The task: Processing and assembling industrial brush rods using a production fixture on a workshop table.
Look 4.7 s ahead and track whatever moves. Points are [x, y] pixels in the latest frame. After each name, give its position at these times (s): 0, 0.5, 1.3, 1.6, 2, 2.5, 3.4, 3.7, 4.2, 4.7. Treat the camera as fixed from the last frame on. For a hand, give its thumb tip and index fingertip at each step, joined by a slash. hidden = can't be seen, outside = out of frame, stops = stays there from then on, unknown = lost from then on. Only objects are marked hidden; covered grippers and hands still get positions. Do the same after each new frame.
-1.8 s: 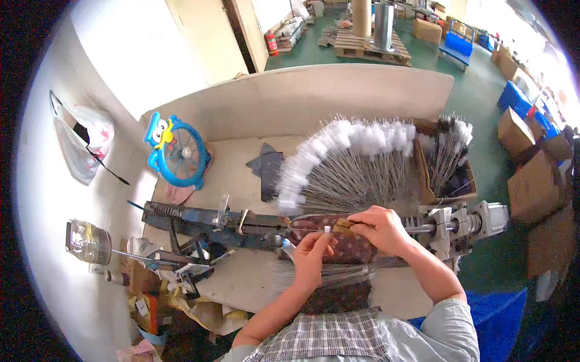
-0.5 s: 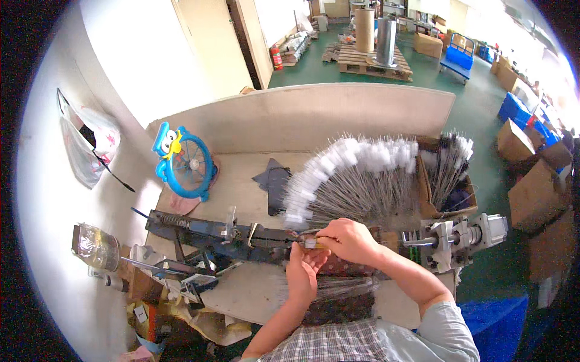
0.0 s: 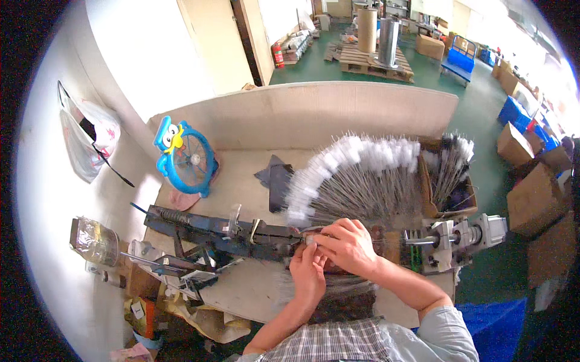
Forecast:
left hand: [312, 245]/[313, 242] [313, 246]/[312, 242] [296, 245]/[308, 241] [310, 244]/[313, 241] [313, 245]/[313, 240] [314, 245]/[313, 239] [295, 252]/[312, 244] [269, 275]/[271, 268] [170, 295]/[179, 294] [319, 262]/[316, 261]
right hand: [322, 250]/[318, 238] [319, 253]/[312, 241] [321, 251]/[319, 238] [329, 250]/[326, 239] [327, 250]/[325, 240] [326, 249]/[324, 239] [348, 252]/[346, 243] [364, 283]/[362, 278] [371, 280]/[370, 277] [370, 283]/[363, 278]

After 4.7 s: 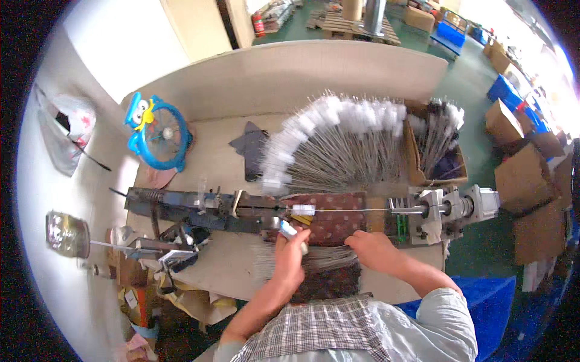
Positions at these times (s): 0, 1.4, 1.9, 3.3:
white clamp lever handle: [293, 235] [241, 230] [246, 233] [281, 235]
wire brush rod: hidden [338, 214] [330, 209] [327, 210]
left hand: [302, 232]/[299, 231] [328, 217]/[331, 207] [240, 232]/[259, 237] [219, 252]/[219, 252]
right hand: [356, 254]/[349, 248] [362, 218]/[360, 213] [283, 210]/[286, 210] [312, 181]/[311, 180]

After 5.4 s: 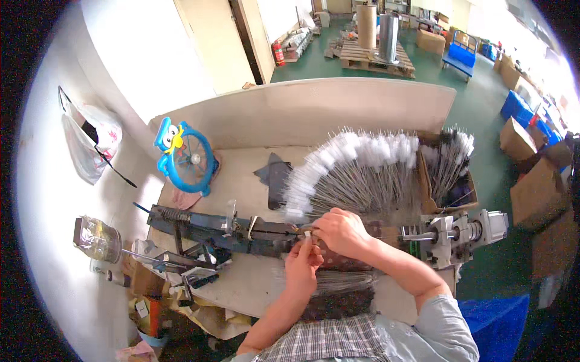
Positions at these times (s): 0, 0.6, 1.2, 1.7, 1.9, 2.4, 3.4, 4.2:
small brass comb tool: [308, 228] hidden hidden hidden hidden hidden [315, 238] [318, 249]
left hand: [306, 239]/[313, 242] [290, 240]/[306, 235] [309, 240]/[308, 238] [303, 241]/[306, 240] [309, 242]/[309, 241] [305, 238]/[307, 240] [307, 241]/[309, 237] [256, 273]/[257, 267]
right hand: [320, 230]/[321, 224] [307, 244]/[309, 230] [327, 243]/[323, 234] [316, 246]/[312, 235] [324, 244]/[321, 234] [317, 245]/[312, 234] [337, 245]/[336, 235] [362, 278]/[361, 276]

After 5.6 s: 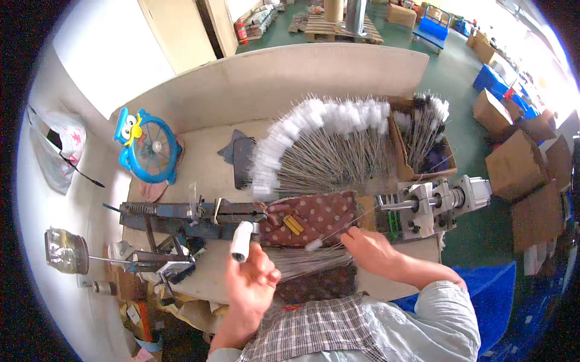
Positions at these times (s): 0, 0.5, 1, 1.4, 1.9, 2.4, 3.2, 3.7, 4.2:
small brass comb tool: [293, 224] [293, 224] [293, 224] [293, 224] [291, 225] [290, 226] [290, 227] [308, 208] [325, 220]
white clamp lever handle: [241, 241] [239, 242] [239, 242] [239, 242] [277, 241] [272, 237] stops
wire brush rod: [340, 230] [334, 125] hidden hidden hidden hidden hidden hidden hidden
wire brush rod: hidden [329, 179] [316, 201] [321, 212] [319, 211] [320, 210] [320, 210] [317, 211] [328, 210]
left hand: [234, 244]/[259, 251] [365, 218]/[365, 213] [318, 229]/[315, 213] [265, 254]/[267, 249] [280, 238]/[275, 249] [284, 235]/[281, 237] [194, 259]/[200, 259] [279, 239]/[286, 242] [308, 214]/[313, 213]
right hand: [356, 250]/[347, 242] [387, 194]/[378, 186] [358, 209]/[358, 204] [279, 222]/[283, 215] [274, 217]/[281, 217] [302, 239]/[298, 235] [302, 234]/[295, 227] [320, 213]/[318, 203] [338, 217]/[334, 211]

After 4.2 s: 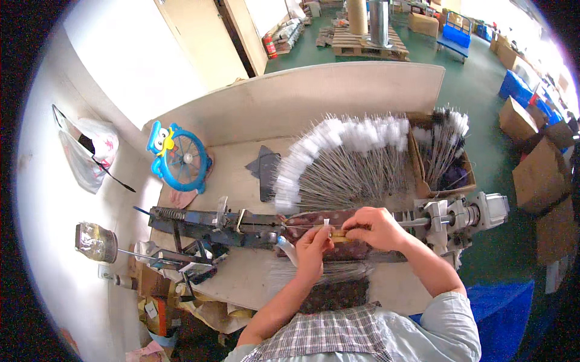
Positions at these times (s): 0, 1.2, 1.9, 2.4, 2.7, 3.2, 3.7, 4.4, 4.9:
small brass comb tool: [339, 235] hidden hidden hidden hidden hidden [301, 232] [312, 236] [312, 236]
wire brush rod: [343, 226] [335, 226] [331, 227] [332, 228] [332, 228] [334, 228] [331, 231] [341, 232] [341, 232]
left hand: [324, 229]/[329, 229] [286, 231]/[297, 228] [295, 233]/[296, 227] [282, 232]/[294, 227] [298, 231]/[299, 229] [299, 232]/[300, 228] [271, 234]/[295, 225] [256, 260]/[264, 255] [176, 293]/[182, 288]
right hand: [350, 233]/[347, 227] [302, 235]/[300, 218] [302, 239]/[296, 226] [302, 235]/[298, 219] [309, 235]/[305, 224] [312, 236]/[307, 225] [329, 236]/[326, 230] [361, 269]/[360, 265] [366, 263]/[365, 259]

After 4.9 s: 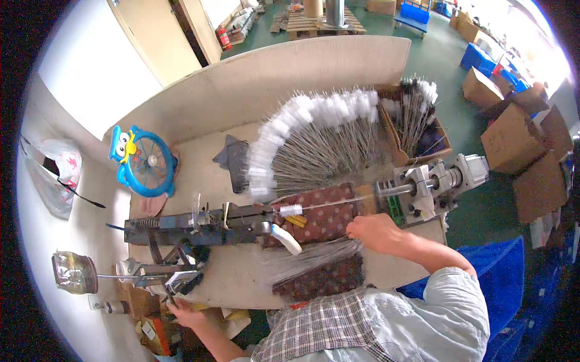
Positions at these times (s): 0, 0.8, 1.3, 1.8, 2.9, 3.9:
small brass comb tool: [296, 220] [296, 220] [296, 220] [296, 220] [295, 219] [310, 230]
white clamp lever handle: [285, 239] [242, 240] [239, 240] [239, 240] [280, 237] [278, 236]
wire brush rod: [326, 205] [326, 205] [310, 110] hidden hidden hidden
wire brush rod: hidden hidden [336, 158] [325, 208] [322, 202] [322, 202]
left hand: [167, 304]/[172, 298] [228, 239]/[256, 238] [361, 206]/[360, 198] [314, 229]/[315, 218] [288, 232]/[285, 229] [205, 264]/[209, 265]
right hand: [356, 237]/[354, 234] [371, 235]/[365, 230] [373, 181]/[366, 173] [344, 208]/[344, 202] [314, 236]/[312, 234] [318, 234]/[308, 228]

